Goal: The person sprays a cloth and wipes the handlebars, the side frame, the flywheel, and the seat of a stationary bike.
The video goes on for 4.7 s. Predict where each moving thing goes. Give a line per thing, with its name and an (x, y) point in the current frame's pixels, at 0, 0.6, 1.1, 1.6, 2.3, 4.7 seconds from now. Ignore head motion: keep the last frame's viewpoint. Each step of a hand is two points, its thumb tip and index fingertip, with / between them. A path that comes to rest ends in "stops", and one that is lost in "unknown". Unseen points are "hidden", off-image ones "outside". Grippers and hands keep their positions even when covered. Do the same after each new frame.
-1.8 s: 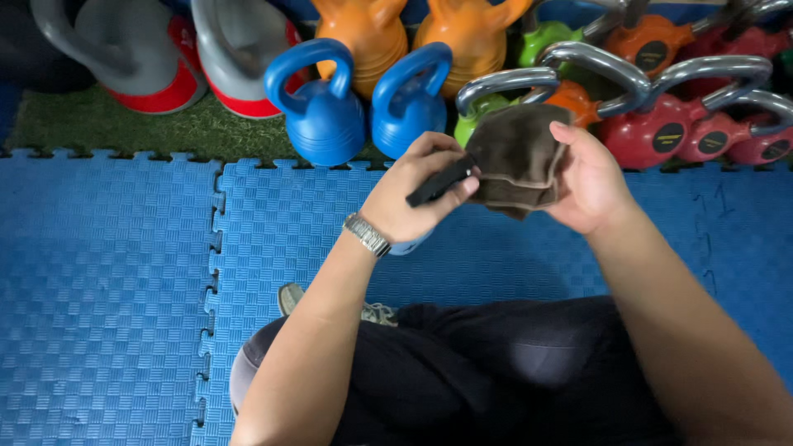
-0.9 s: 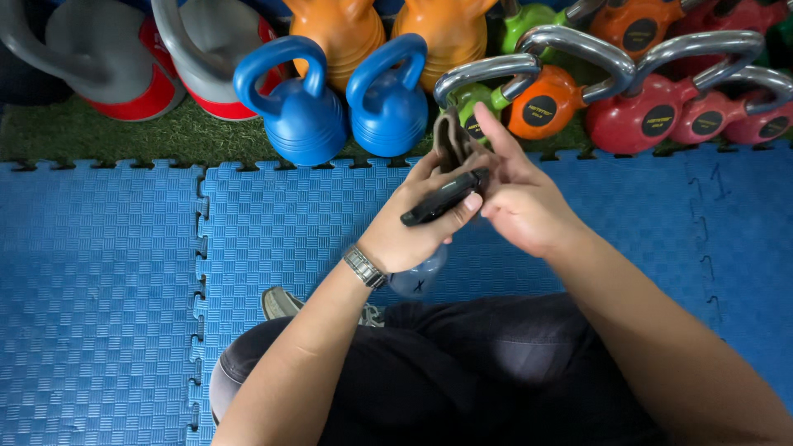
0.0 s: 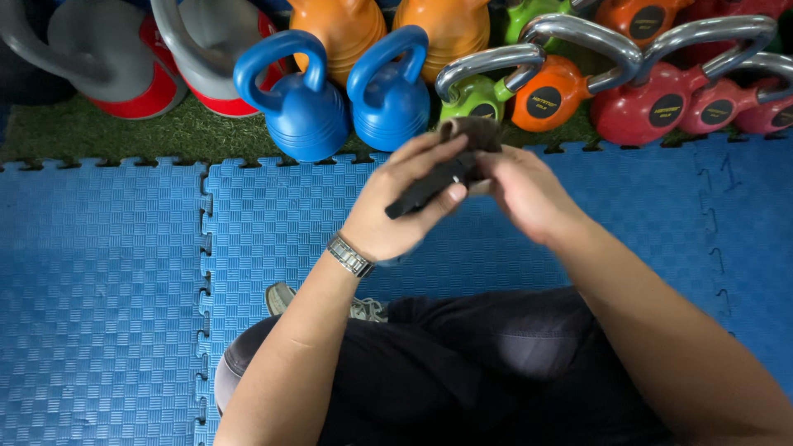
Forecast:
brown cloth: (471, 139) (478, 156) (481, 152) (457, 168) (597, 157) (681, 206)
spray bottle with black trigger head: (424, 201) (453, 230) (412, 209) (402, 203) (500, 227) (664, 170)
left hand: (465, 198)/(464, 147) (494, 242)/(499, 215) (441, 216)/(441, 195) (422, 207)/(407, 207) (555, 235)/(547, 219) (305, 361)/(284, 327)
right hand: (471, 159)/(464, 169) (498, 165)/(493, 152) (490, 146)/(475, 130) (472, 135)/(450, 148) (540, 176)/(586, 149) (650, 178)/(691, 116)

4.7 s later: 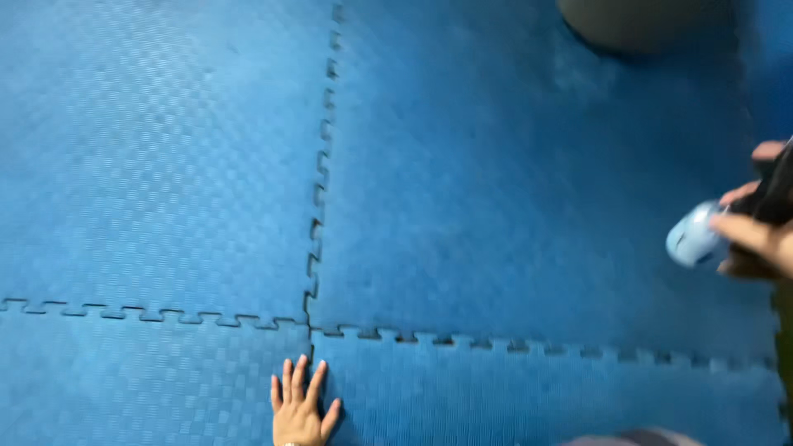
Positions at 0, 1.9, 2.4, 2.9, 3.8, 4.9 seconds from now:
brown cloth: (758, 258) hidden hidden outside outside outside
spray bottle with black trigger head: (731, 217) hidden hidden outside outside outside

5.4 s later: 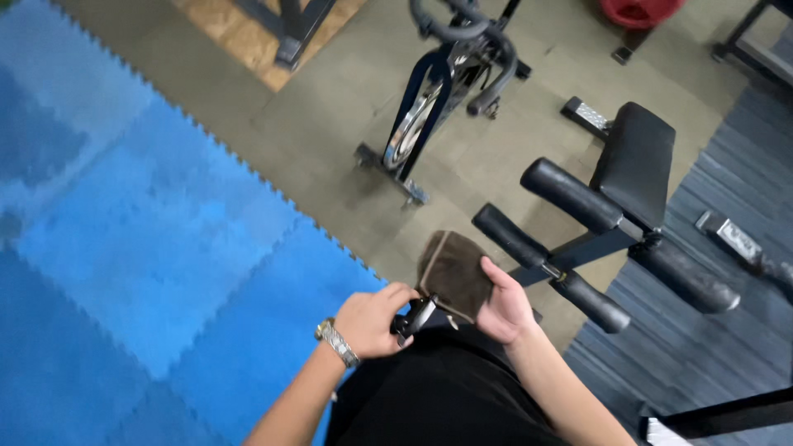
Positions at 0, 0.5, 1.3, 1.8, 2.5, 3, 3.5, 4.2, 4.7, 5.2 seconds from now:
brown cloth: (455, 274) (486, 113) (493, 95) (488, 99) (407, 57) (353, 2) outside outside (460, 93) outside
spray bottle with black trigger head: (413, 320) (361, 216) (436, 80) (387, 42) (321, 46) hidden hidden (329, 8) (342, 10) (327, 16)
left hand: (412, 346)/(419, 304) (378, 222)/(375, 198) (441, 91)/(451, 74) (389, 53)/(406, 41) (319, 58)/(342, 47) (287, 144)/(303, 141) (328, 103)/(342, 97) (336, 22)/(355, 7) (350, 23)/(368, 9) (334, 29)/(350, 15)
right hand: (485, 259)/(457, 262) (482, 137)/(478, 119) (493, 115)/(483, 105) (498, 92)/(503, 82) (420, 51)/(428, 48) unknown

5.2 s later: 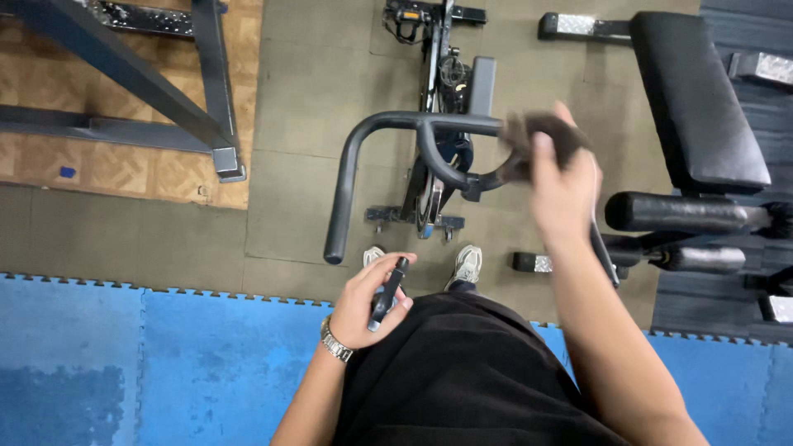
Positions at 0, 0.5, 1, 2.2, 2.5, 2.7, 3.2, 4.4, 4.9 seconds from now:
brown cloth: (539, 142) (457, 176) (538, 126) (456, 145) (583, 132) (543, 139) (518, 158) (477, 226) (471, 260)
spray bottle with black trigger head: (387, 295) (355, 315) (354, 317) (382, 308) (381, 309) (387, 307) (402, 315) (371, 350) (420, 334)
left hand: (409, 308)/(413, 273) (377, 324)/(379, 286) (375, 325)/(384, 286) (398, 320)/(410, 288) (401, 322)/(410, 291) (407, 323)/(418, 290) (420, 328)/(435, 297) (395, 360)/(399, 323) (441, 354)/(432, 316)
right hand: (529, 152)/(544, 128) (454, 229)/(442, 214) (508, 152)/(491, 116) (461, 181)/(442, 165) (594, 130)/(587, 117) (535, 171)/(525, 130) (498, 186)/(517, 155) (491, 258)/(475, 227) (495, 257)/(477, 245)

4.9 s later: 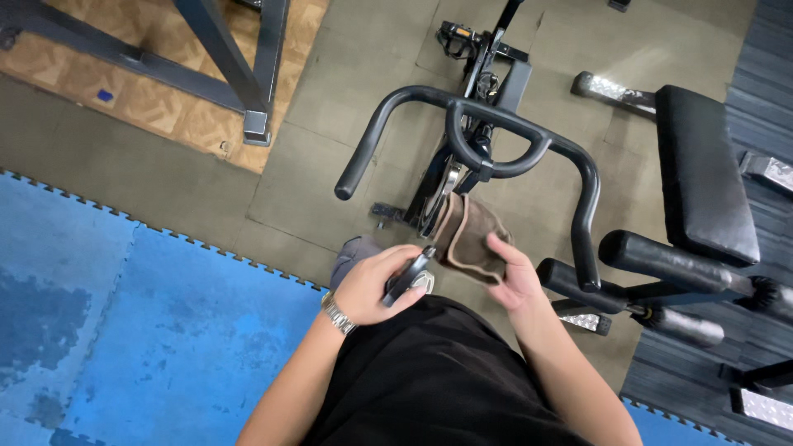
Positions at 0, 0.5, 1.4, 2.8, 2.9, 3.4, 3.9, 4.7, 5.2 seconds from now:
brown cloth: (468, 238) (460, 234) (366, 123) (488, 224) (537, 207) (522, 189) (534, 124) (504, 69) (522, 113)
spray bottle with black trigger head: (408, 276) (406, 262) (255, 211) (278, 211) (287, 219) (364, 256) (410, 272) (433, 160) (448, 153)
left hand: (423, 298)/(423, 264) (416, 283)/(421, 256) (266, 229)/(280, 200) (286, 229)/(304, 205) (295, 237)/(316, 212) (379, 271)/(395, 247) (428, 280)/(438, 252) (446, 170)/(448, 149) (464, 170)/(466, 148)
right hand: (492, 237)/(477, 228) (480, 234)/(454, 229) (365, 137)/(363, 113) (505, 216)/(509, 212) (542, 205)/(550, 201) (544, 194)/(551, 194) (528, 135)/(517, 98) (510, 67)/(505, 72) (521, 161)/(509, 135)

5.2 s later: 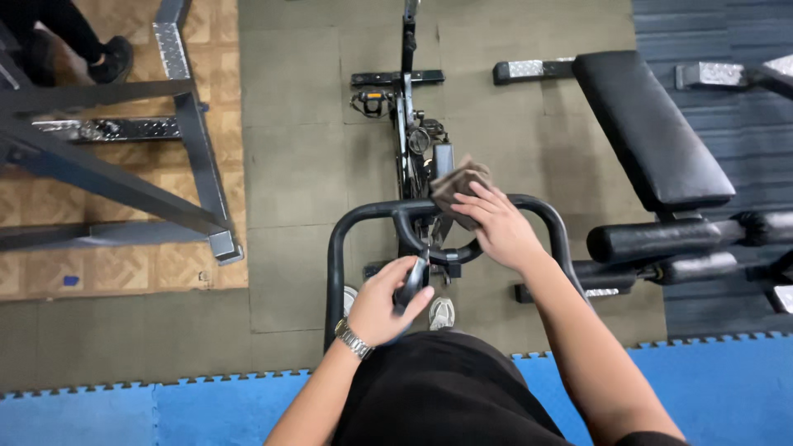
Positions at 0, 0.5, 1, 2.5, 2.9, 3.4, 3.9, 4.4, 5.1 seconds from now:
brown cloth: (460, 190) (492, 194) (496, 251) (591, 331) (584, 316) (562, 328) (578, 408) outside (377, 382)
spray bottle with black trigger head: (410, 285) (405, 348) (422, 358) (479, 394) (474, 417) (450, 441) outside outside outside
left hand: (432, 299)/(424, 270) (427, 351)/(427, 323) (444, 367)/(443, 336) (499, 405)/(498, 374) (496, 427)/(493, 395) outside/(470, 421) outside outside outside/(342, 445)
right hand: (479, 233)/(457, 215) (479, 232)/(464, 205) (509, 281)/(487, 259) (611, 323)/(593, 290) (605, 305)/(584, 291) (572, 313)/(559, 310) (594, 412)/(564, 385) outside/(447, 425) (387, 394)/(370, 373)

